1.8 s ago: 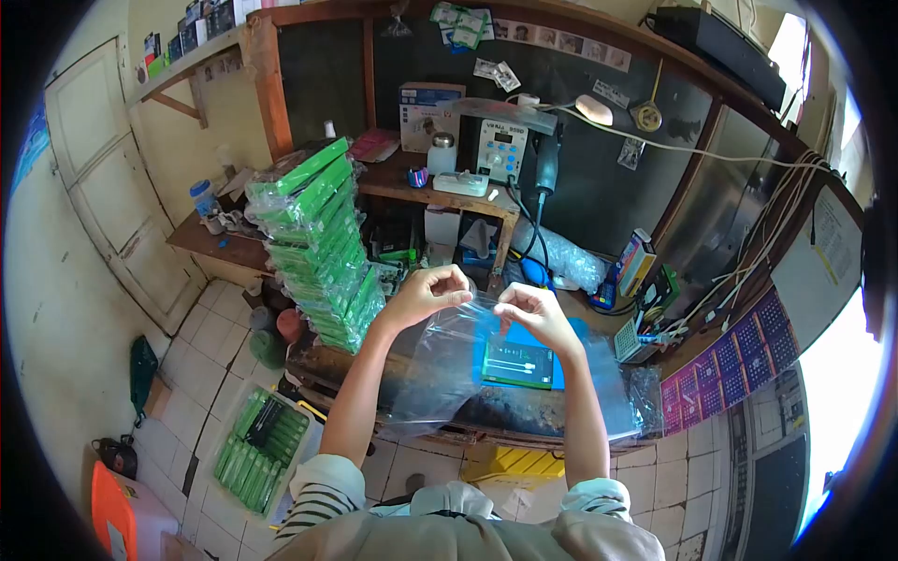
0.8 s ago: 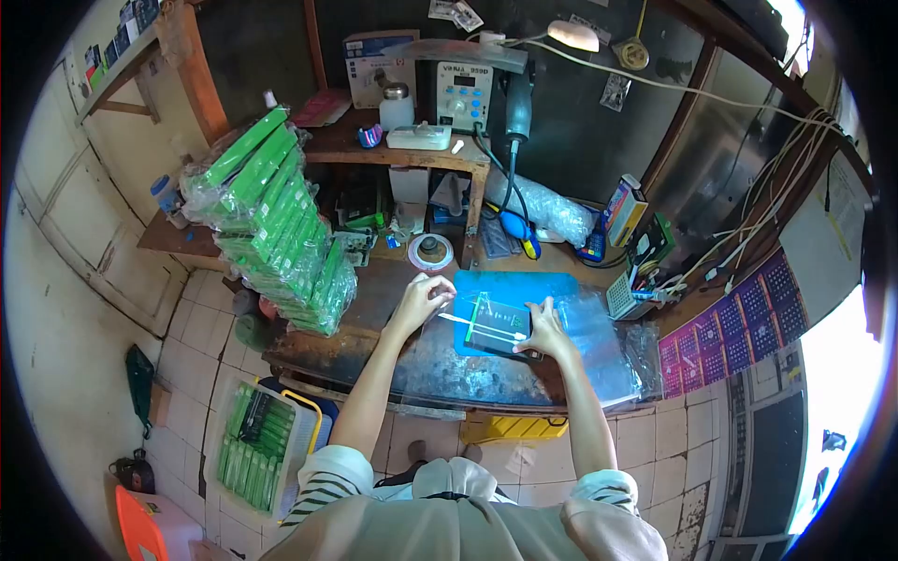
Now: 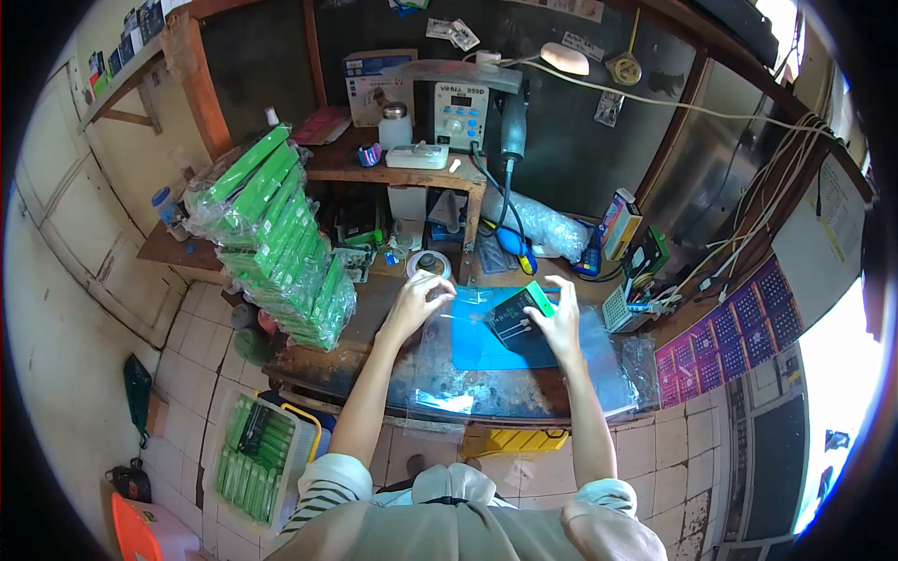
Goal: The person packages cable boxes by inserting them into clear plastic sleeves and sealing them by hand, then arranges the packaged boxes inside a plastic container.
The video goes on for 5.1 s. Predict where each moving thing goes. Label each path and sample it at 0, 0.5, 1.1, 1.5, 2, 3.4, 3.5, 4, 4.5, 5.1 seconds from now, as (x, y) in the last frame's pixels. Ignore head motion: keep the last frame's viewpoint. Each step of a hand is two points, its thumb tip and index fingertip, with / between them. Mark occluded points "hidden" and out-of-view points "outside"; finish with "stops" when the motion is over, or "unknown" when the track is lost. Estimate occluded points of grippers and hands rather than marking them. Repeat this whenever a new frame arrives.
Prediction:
black and green cable box: (519, 314) (505, 313) (570, 279) (572, 276) (542, 291) (539, 307) (534, 307) (528, 299) (503, 298) (500, 317)
clear plastic sleeve: (446, 358) (448, 360) (456, 370) (454, 368) (463, 366) (469, 374) (467, 374) (469, 377) stops
left hand: (450, 299)/(448, 292) (461, 303)/(458, 295) (486, 318)/(486, 307) (489, 318)/(489, 311) (477, 311)/(474, 301) (475, 291)/(473, 291) (477, 293)/(471, 292) (491, 321)/(489, 272) (488, 325)/(459, 237) (479, 331)/(468, 250)
right hand: (530, 310)/(549, 281) (505, 323)/(516, 308) (574, 286)/(565, 277) (550, 287)/(551, 281) (523, 314)/(533, 298) (523, 325)/(532, 308) (522, 323)/(531, 308) (516, 323)/(531, 303) (519, 329)/(551, 265) (520, 332)/(557, 265)

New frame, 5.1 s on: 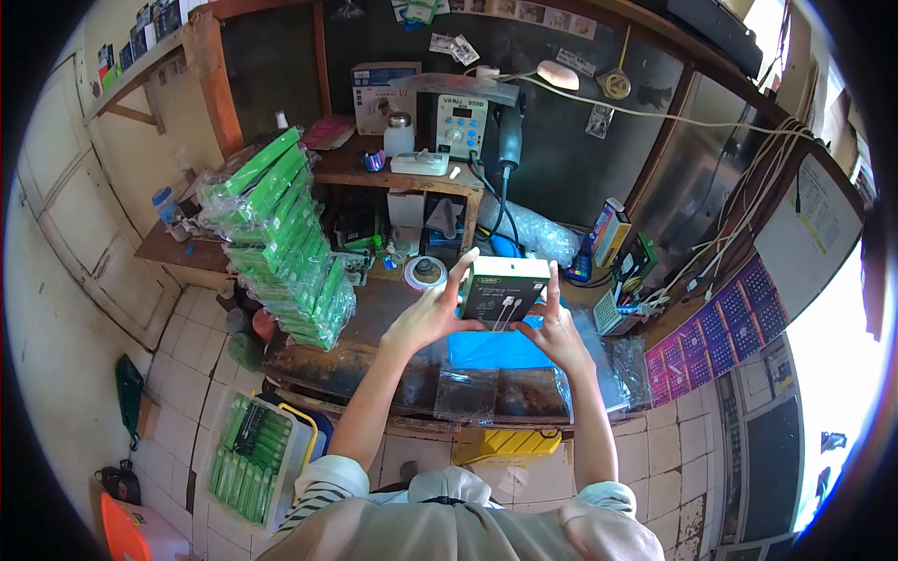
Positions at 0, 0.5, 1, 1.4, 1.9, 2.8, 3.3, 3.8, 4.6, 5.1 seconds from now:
black and green cable box: (504, 293) (499, 299) (495, 307) (491, 325) (490, 331) (495, 342) (490, 350) stops
clear plastic sleeve: (473, 372) (475, 368) (477, 365) (476, 364) (477, 360) (491, 314) (502, 293) (517, 264) (495, 282) (499, 277)
left hand: (477, 325)/(469, 248) (483, 313)/(474, 254) (478, 302)/(472, 265) (475, 319)/(480, 286) (478, 304)/(477, 290) (474, 309)/(463, 293) (492, 313)/(489, 307) (484, 284)/(485, 282) (478, 298)/(477, 298) (469, 287)/(472, 292)
right hand: (516, 327)/(550, 263) (515, 322)/(553, 255) (512, 319)/(537, 264) (513, 314)/(519, 286) (517, 304)/(519, 297) (522, 305)/(528, 301) (530, 291)/(544, 290) (574, 261)/(590, 246) (515, 303)/(513, 307) (525, 299)/(521, 306)

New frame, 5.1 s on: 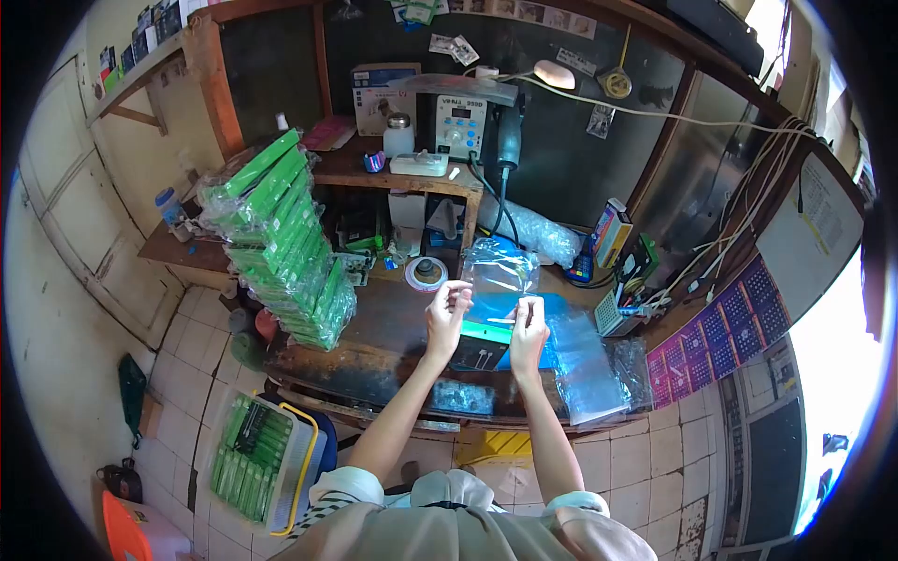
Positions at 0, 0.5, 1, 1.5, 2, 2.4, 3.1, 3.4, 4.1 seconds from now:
black and green cable box: (483, 346) (483, 346) (496, 330) (489, 330) (313, 442) (194, 526) (187, 438) (193, 429) (204, 425)
clear plastic sleeve: (498, 278) (487, 321) hidden hidden hidden hidden hidden hidden hidden
left hand: (468, 288)/(471, 293) (464, 309)/(453, 316) (481, 349)/(474, 308) (462, 355)/(446, 343) (344, 422)/(328, 418) (237, 487)/(225, 479) (227, 447)/(220, 445) (237, 448)/(229, 446) (243, 449)/(235, 441)
right hand: (524, 300)/(520, 307) (510, 317)/(517, 317) (488, 350)/(498, 325) (481, 351)/(488, 337) (366, 399)/(372, 390) (273, 456)/(251, 438) (245, 413)/(229, 410) (244, 412)/(231, 411) (266, 420)/(258, 415)

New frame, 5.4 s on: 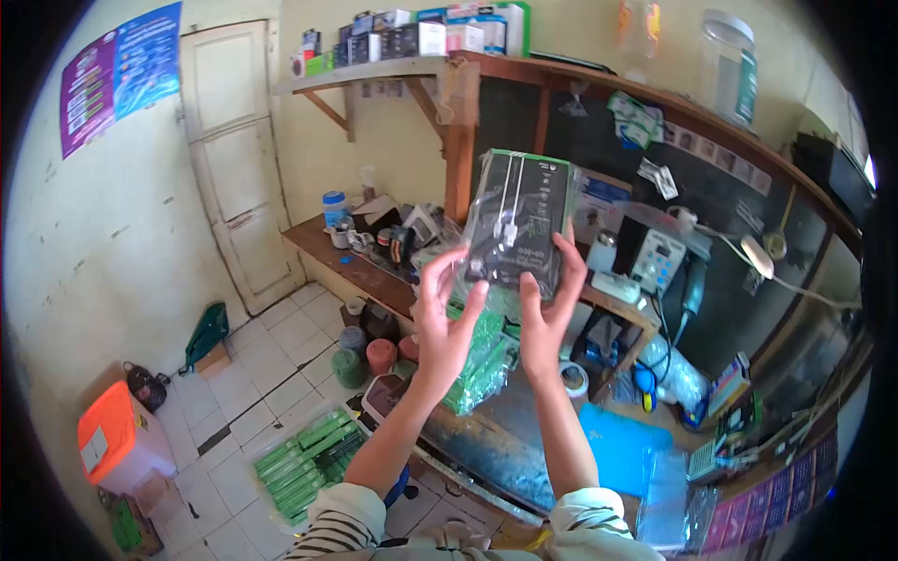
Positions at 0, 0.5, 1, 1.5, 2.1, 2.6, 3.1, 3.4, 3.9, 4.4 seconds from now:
black and green cable box: (516, 224) (575, 429) (561, 436) (592, 448) (589, 461) (618, 451) (640, 451) (642, 450) (604, 451) (595, 456)
crinkled clear plastic wrapper: (514, 231) (579, 435) (589, 464) (605, 461) (596, 462) (610, 435) (693, 414) (706, 439) (700, 444) (691, 445)
left hand: (485, 289)/(459, 250) (574, 459)/(567, 436) (568, 446)/(549, 434) (568, 430)/(565, 417) (573, 437)/(558, 421) (620, 427)/(622, 423) (589, 441)/(589, 435) (610, 454)/(615, 456) (576, 453)/(573, 433) (616, 431)/(606, 412)
right hand: (524, 274)/(557, 238) (576, 483)/(614, 457) (639, 490)/(641, 490) (644, 483)/(641, 476) (624, 477)/(630, 470) (593, 473)/(636, 429) (651, 440)/(676, 423) (670, 447)/(684, 432) (689, 445)/(701, 444) (668, 460)/(672, 453)

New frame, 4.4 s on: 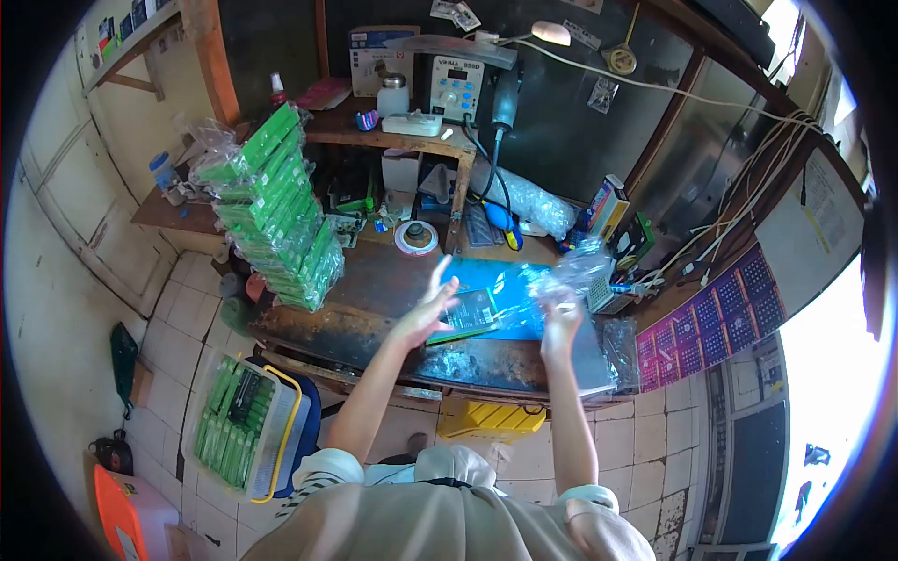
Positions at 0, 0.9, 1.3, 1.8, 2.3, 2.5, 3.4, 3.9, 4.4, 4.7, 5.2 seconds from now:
crinkled clear plastic wrapper: (568, 276) (556, 296) (591, 230) (578, 235) (571, 240) (562, 223) (556, 203) hidden hidden hidden hidden
left hand: (453, 277)/(447, 260) (551, 276)/(555, 273) (575, 227)/(577, 207) (566, 215)/(564, 208) (572, 215)/(570, 211) (567, 215)/(565, 211) (556, 204)/(551, 208) (556, 209)/(552, 209) (567, 274)/(566, 261) (559, 358)/(563, 343) (558, 332)/(557, 318)
right hand: (546, 298)/(547, 289) (545, 301)/(548, 287) (595, 234)/(593, 233) (576, 234)/(577, 226) (569, 240)/(574, 231) (559, 223)/(555, 216) (551, 214)/(547, 202) (549, 226)/(538, 208) (616, 320)/(618, 309) (568, 375)/(583, 366) (593, 334)/(597, 331)

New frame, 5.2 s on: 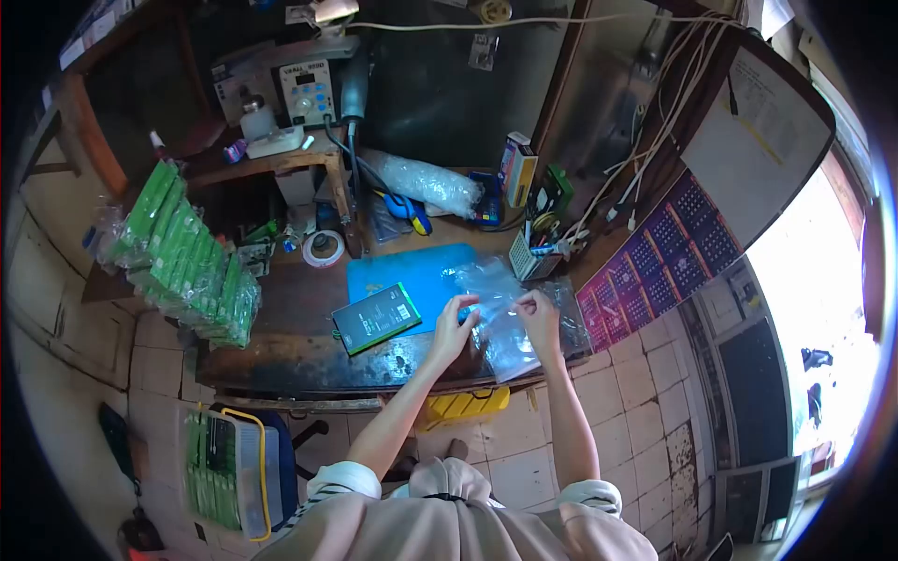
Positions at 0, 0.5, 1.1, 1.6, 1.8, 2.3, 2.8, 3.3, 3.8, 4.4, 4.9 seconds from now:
black and green cable box: (376, 318) (376, 318) (376, 318) (376, 318) (376, 318) (376, 318) (376, 318) (376, 318) (376, 318) (375, 311) (421, 337)
clear plastic sleeve: (494, 302) (463, 296) (340, 341) (317, 345) (318, 342) (317, 349) (337, 337) (260, 262) (315, 298) stops
left hand: (477, 314)/(473, 299) (448, 331)/(431, 301) (334, 327)/(332, 337) (322, 325)/(311, 341) (323, 333)/(312, 340) (322, 339)/(311, 337) (321, 325)/(314, 322) (254, 268)/(252, 265) (325, 336)/(316, 333) (337, 322)/(330, 324) (338, 327)/(330, 327)
right hand: (517, 307)/(522, 304) (463, 270)/(475, 275) (344, 348)/(352, 320) (325, 350)/(327, 325) (333, 346)/(332, 336) (326, 357)/(332, 334) (380, 338)/(375, 328) (324, 259)/(299, 243) (349, 326)/(347, 308) (397, 306)/(409, 290) (404, 303)/(408, 270)

